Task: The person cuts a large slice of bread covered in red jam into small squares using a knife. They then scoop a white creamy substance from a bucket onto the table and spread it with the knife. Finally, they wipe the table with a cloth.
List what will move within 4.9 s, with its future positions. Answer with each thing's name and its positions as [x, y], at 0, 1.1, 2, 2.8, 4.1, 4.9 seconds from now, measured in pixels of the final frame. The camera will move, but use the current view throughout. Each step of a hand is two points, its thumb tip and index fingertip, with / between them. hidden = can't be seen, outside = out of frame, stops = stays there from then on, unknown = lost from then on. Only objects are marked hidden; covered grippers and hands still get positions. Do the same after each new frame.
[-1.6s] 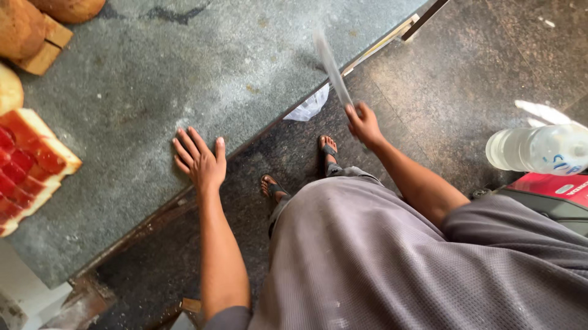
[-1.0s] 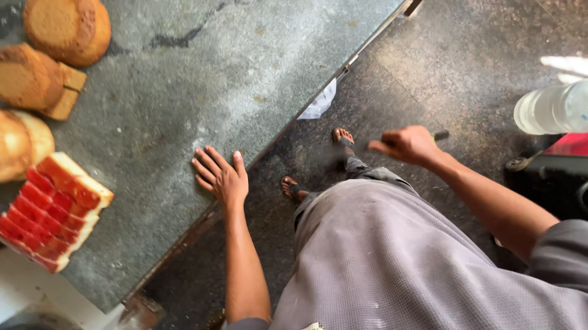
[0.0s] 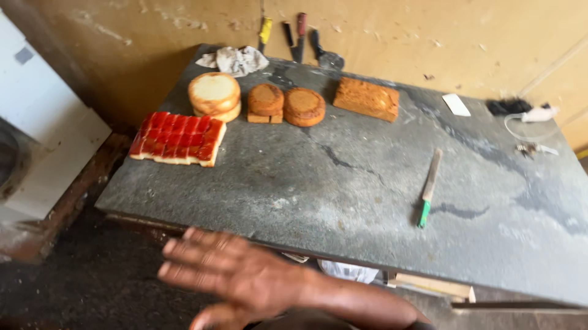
long knife with green handle: [430, 188] [430, 188] [430, 166] hidden hidden hidden
clear plastic bag with white contents: [349, 271] [349, 271] [349, 271] [349, 271] [349, 271] [353, 226]
left hand: [244, 254]/[253, 233] [263, 216]/[254, 195] [268, 218]/[256, 193] [270, 218]/[263, 196] [387, 294]/[388, 280] [317, 215]/[315, 223]
right hand: [205, 322]/[177, 267] [445, 241]/[445, 240] [417, 203]/[430, 194] [454, 254]/[455, 257] outside [377, 255]/[383, 257]

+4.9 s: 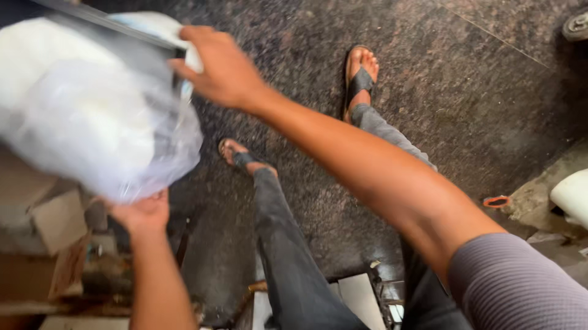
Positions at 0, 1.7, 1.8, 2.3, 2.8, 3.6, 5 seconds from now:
white bucket with blue label: [161, 37] [161, 37] [161, 37] [161, 37] [109, 82] [400, 30] [312, 195]
clear plastic bag with white contents: [96, 115] outside outside outside stops
dark flat tray: [129, 41] outside outside outside hidden hidden hidden
left hand: [96, 195]/[125, 171] outside outside [189, 121]/[167, 129] [104, 182]/[109, 189] [337, 77]/[278, 73] outside
right hand: [175, 67]/[181, 33] outside outside [177, 141]/[183, 99] [161, 118]/[173, 85] [477, 53]/[461, 31] unknown

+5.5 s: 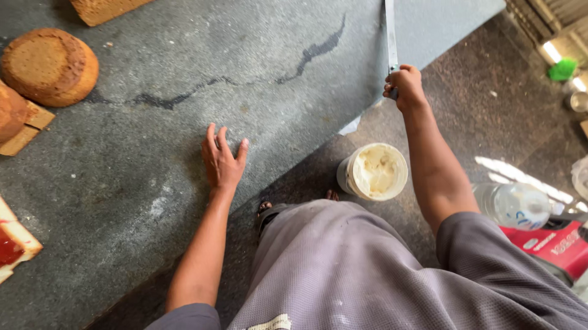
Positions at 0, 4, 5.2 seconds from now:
long knife with green handle: [391, 48] [365, 177] [369, 90]
left hand: [246, 141]/[224, 127] [334, 132]/[339, 114] [310, 117]/[299, 108]
right hand: [391, 81]/[395, 66] [368, 180]/[364, 177] [381, 128]/[384, 108]

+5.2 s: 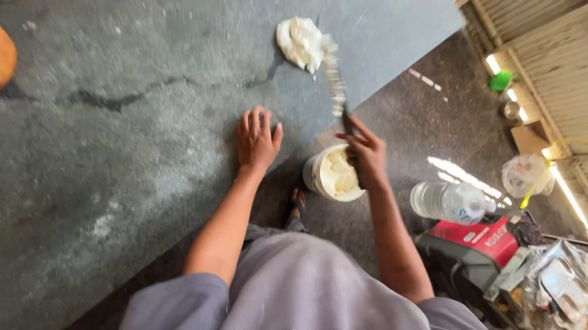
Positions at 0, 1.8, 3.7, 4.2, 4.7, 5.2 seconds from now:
long knife with green handle: [340, 103] [355, 180] [360, 179] [336, 180] [356, 183] [374, 216]
left hand: [279, 129]/[267, 119] [312, 145]/[313, 117] unknown
right hand: [351, 143]/[354, 122] [351, 188]/[353, 187] [360, 185]/[358, 176] [332, 185]/[334, 181] [355, 190]/[353, 188] [377, 222]/[375, 213]

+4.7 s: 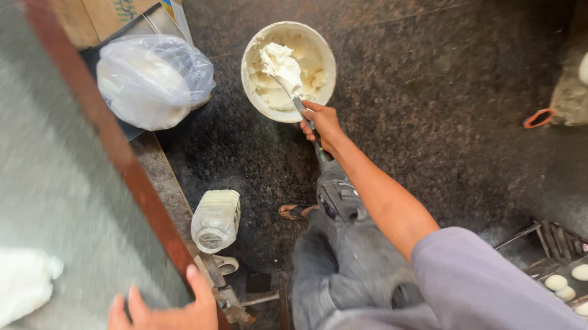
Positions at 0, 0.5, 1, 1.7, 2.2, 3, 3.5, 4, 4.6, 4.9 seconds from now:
long knife with green handle: [297, 101] [337, 127] outside [60, 152] [219, 54] [314, 102] stops
left hand: [188, 275]/[135, 296] outside outside outside outside outside unknown
right hand: [306, 112]/[303, 102] [347, 228]/[338, 198] outside outside [256, 300]/[232, 257] [190, 103]/[180, 28] unknown

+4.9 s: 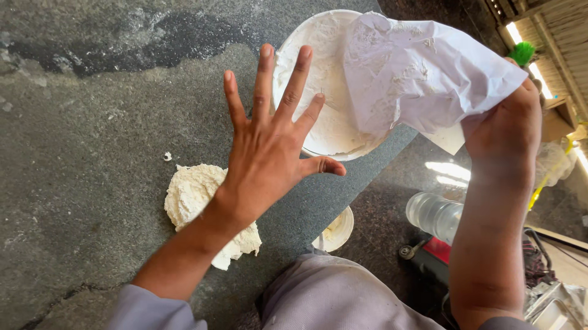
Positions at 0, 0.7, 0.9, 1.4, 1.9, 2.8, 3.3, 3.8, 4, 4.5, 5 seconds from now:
white tub of white cream: [338, 84] [338, 84] [338, 84] [338, 84] [338, 84] [338, 84] [330, 90] [325, 98] [325, 98] [330, 86] [320, 84]
white paper sheet: [427, 78] [426, 90] [429, 87] [432, 88] [433, 80] [413, 86] [413, 86] [413, 86] [413, 86] [392, 53] [297, 107]
left hand: [346, 173]/[319, 103] [342, 159]/[308, 95] [349, 161]/[302, 102] [290, 134]/[287, 122] [223, 80]/[305, 79] [305, 147]/[273, 101] [310, 148]/[263, 95] [306, 151]/[280, 120] [306, 150]/[276, 111] [310, 150]/[269, 102] [313, 154]/[266, 103]
right hand: [480, 73]/[469, 70] [487, 95]/[478, 74] [484, 98]/[472, 70] [487, 102]/[476, 79] [491, 136]/[477, 130] [353, 192]/[363, 167] [320, 166]/[344, 110] [317, 174]/[345, 114] [319, 183]/[349, 122] [373, 101]/[496, 15] [378, 90]/[361, 91]

